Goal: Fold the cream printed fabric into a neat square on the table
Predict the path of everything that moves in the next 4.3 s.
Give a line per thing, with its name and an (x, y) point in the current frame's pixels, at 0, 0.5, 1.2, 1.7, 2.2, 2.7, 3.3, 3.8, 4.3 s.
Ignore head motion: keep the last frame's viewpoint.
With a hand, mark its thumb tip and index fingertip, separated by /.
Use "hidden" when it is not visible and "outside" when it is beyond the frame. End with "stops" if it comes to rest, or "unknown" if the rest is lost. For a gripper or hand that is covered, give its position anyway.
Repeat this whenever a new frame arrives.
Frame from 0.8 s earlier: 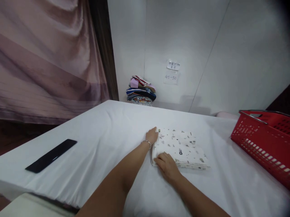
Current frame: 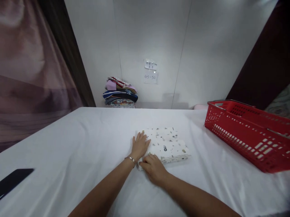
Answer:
left hand: (149, 141)/(148, 136) (149, 147)/(149, 142) (149, 147)/(146, 140) stops
right hand: (144, 166)/(140, 165) (164, 158)/(159, 156) (177, 136)/(181, 132) (175, 136)/(180, 133) (159, 133)/(160, 124) (141, 136)/(141, 130) (157, 134)/(157, 128) (164, 134)/(165, 128) (177, 136)/(181, 130)

